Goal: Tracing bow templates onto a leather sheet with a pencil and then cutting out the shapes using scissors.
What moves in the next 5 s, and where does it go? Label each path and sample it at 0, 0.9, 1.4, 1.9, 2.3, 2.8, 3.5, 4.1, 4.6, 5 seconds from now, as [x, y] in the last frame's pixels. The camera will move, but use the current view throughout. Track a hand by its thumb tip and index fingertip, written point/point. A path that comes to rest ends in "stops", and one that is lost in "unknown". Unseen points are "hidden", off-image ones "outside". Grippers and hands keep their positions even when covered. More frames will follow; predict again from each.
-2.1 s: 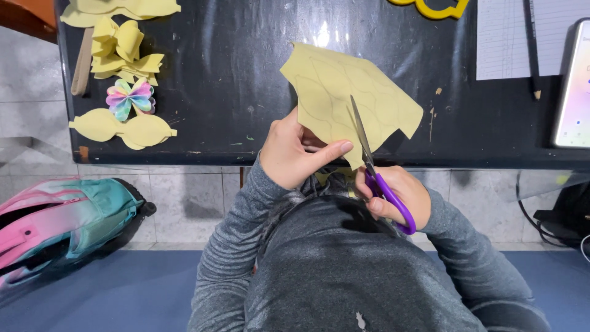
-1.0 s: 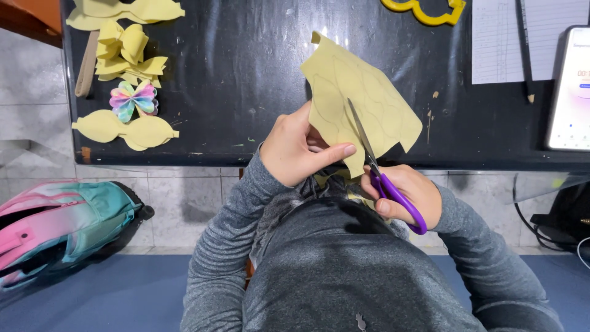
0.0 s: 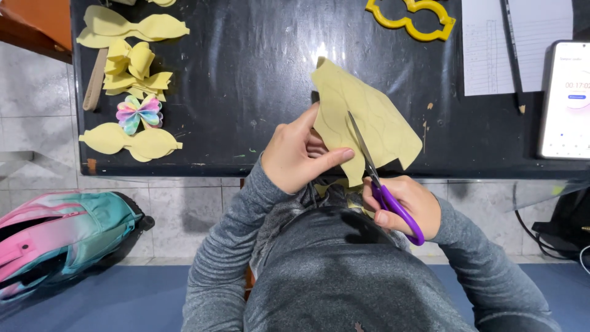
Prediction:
yellow leather sheet with traced outlines: [364, 118] [365, 119] [366, 117] [350, 113] [336, 104] [345, 126] [375, 125] [373, 123] [371, 132] [366, 125]
purple-handled scissors: [377, 182] [379, 183] [363, 177] [363, 191] [380, 212] [404, 220] [377, 192] [371, 187] [373, 188] [375, 194]
left hand: [354, 153]/[340, 119] [356, 157]/[343, 123] [346, 136]/[346, 132] [330, 120]/[335, 142] [324, 115]/[335, 110] [336, 117]/[331, 141] [355, 132]/[359, 153] [352, 149]/[357, 155] [352, 145]/[353, 166] [350, 130]/[349, 155]
right hand: [370, 216]/[377, 212] [374, 222]/[385, 214] [343, 205]/[348, 200] [370, 233]/[348, 229] [399, 261]/[371, 251] [434, 255]/[412, 263] [386, 233]/[362, 233] [374, 230]/[350, 217] [372, 233]/[360, 218] [384, 239]/[359, 228]

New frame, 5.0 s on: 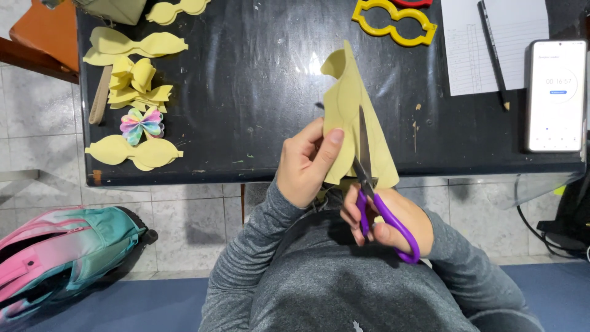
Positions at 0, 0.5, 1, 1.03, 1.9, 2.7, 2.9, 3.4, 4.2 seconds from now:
yellow leather sheet with traced outlines: [355, 120] [361, 122] [366, 123] [366, 123] [372, 126] [377, 127] [377, 127] [378, 127] [368, 129]
purple-handled scissors: [368, 187] [368, 178] [372, 180] [372, 180] [377, 181] [380, 180] [381, 180] [382, 182] [373, 176]
left hand: [340, 126]/[340, 150] [348, 135]/[345, 160] [350, 135]/[346, 161] [351, 136]/[347, 162] [355, 142]/[350, 169] [357, 146]/[353, 171] [358, 146]/[353, 171] [358, 146]/[353, 171] [351, 138]/[350, 159]
right hand: [376, 230]/[354, 223] [376, 220]/[352, 216] [377, 220]/[363, 217] [377, 220]/[364, 217] [383, 227]/[369, 217] [385, 226]/[373, 214] [382, 225]/[377, 215] [378, 222]/[383, 212] [360, 214]/[356, 215]

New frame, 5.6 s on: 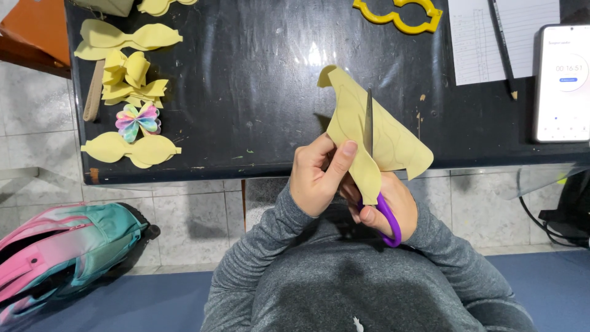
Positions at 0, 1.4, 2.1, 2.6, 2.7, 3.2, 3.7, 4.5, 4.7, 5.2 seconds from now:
yellow leather sheet with traced outlines: [369, 129] [368, 126] [367, 119] [368, 121] [367, 122] [368, 123] [367, 130] [365, 115] stops
left hand: [348, 144]/[351, 160] [342, 128]/[346, 136] [337, 131]/[345, 134] [345, 133]/[347, 142] [343, 133]/[346, 143] [339, 132]/[343, 145] [347, 134]/[345, 148] [335, 121]/[338, 136] stops
right hand: [361, 210]/[360, 208] [372, 217]/[352, 200] [361, 210]/[345, 199] [366, 210]/[351, 199] [367, 210]/[353, 200] [365, 211]/[363, 208] [375, 210]/[365, 214] [368, 208]/[349, 208] stops

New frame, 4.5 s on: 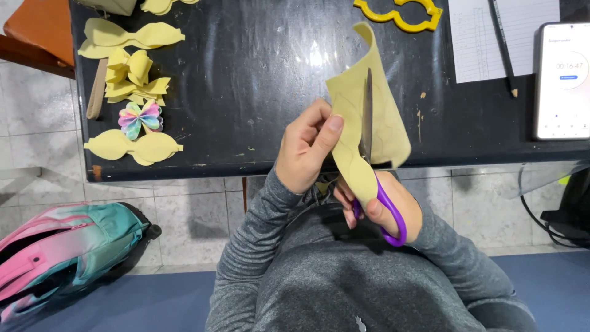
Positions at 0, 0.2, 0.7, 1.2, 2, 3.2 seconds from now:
left hand: [335, 118]/[338, 133] [335, 118]/[340, 134] [333, 118]/[338, 136] [342, 109]/[344, 132] [344, 106]/[349, 128] [355, 109]/[352, 136]
right hand: [368, 204]/[349, 206] [366, 207]/[344, 200] [367, 205]/[348, 202] [363, 202]/[349, 203] [370, 199]/[353, 200] [373, 201]/[366, 211]

